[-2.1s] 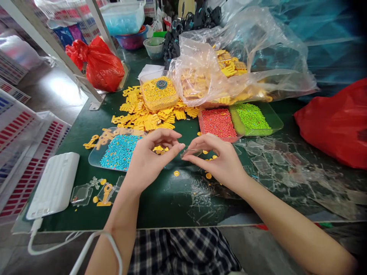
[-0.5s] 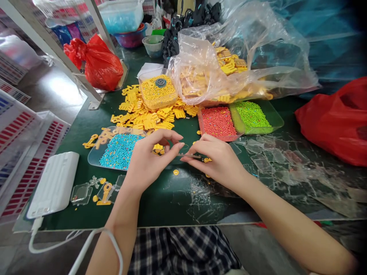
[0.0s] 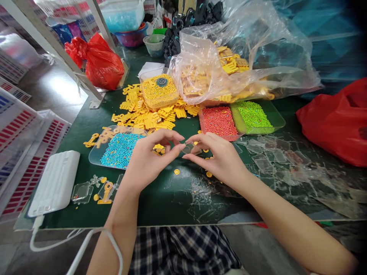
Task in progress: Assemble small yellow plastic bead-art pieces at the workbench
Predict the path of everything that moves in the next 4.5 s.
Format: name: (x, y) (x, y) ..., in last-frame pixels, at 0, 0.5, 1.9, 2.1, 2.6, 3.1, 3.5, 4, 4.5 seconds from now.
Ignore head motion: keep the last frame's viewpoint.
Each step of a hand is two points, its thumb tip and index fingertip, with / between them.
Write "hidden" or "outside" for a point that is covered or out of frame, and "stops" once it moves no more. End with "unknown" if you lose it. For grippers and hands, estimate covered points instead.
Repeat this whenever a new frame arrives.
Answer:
right hand: (183, 156)/(185, 147) (183, 158)/(181, 141) (187, 154)/(192, 160) (186, 155)/(192, 161) (189, 152)/(196, 161) (184, 157)/(192, 162) (184, 157)/(187, 150) (184, 158)/(184, 151) (185, 156)/(183, 151)

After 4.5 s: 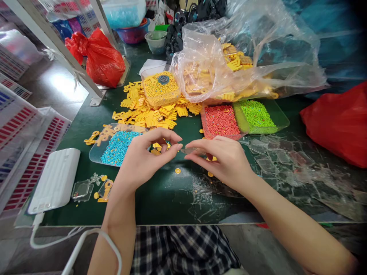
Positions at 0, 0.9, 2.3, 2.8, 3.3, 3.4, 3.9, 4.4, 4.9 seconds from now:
thin clear plastic cover: hidden hidden hidden (178, 142) (175, 140) (182, 145) (184, 148) (186, 150) (183, 147)
left hand: (180, 145)/(178, 144) (177, 142)/(177, 140) (184, 146)/(184, 142) (176, 139)/(175, 134) (171, 136)/(174, 134) (176, 141)/(179, 139) (181, 147)/(184, 145) (182, 148)/(187, 148) (183, 148)/(188, 148)

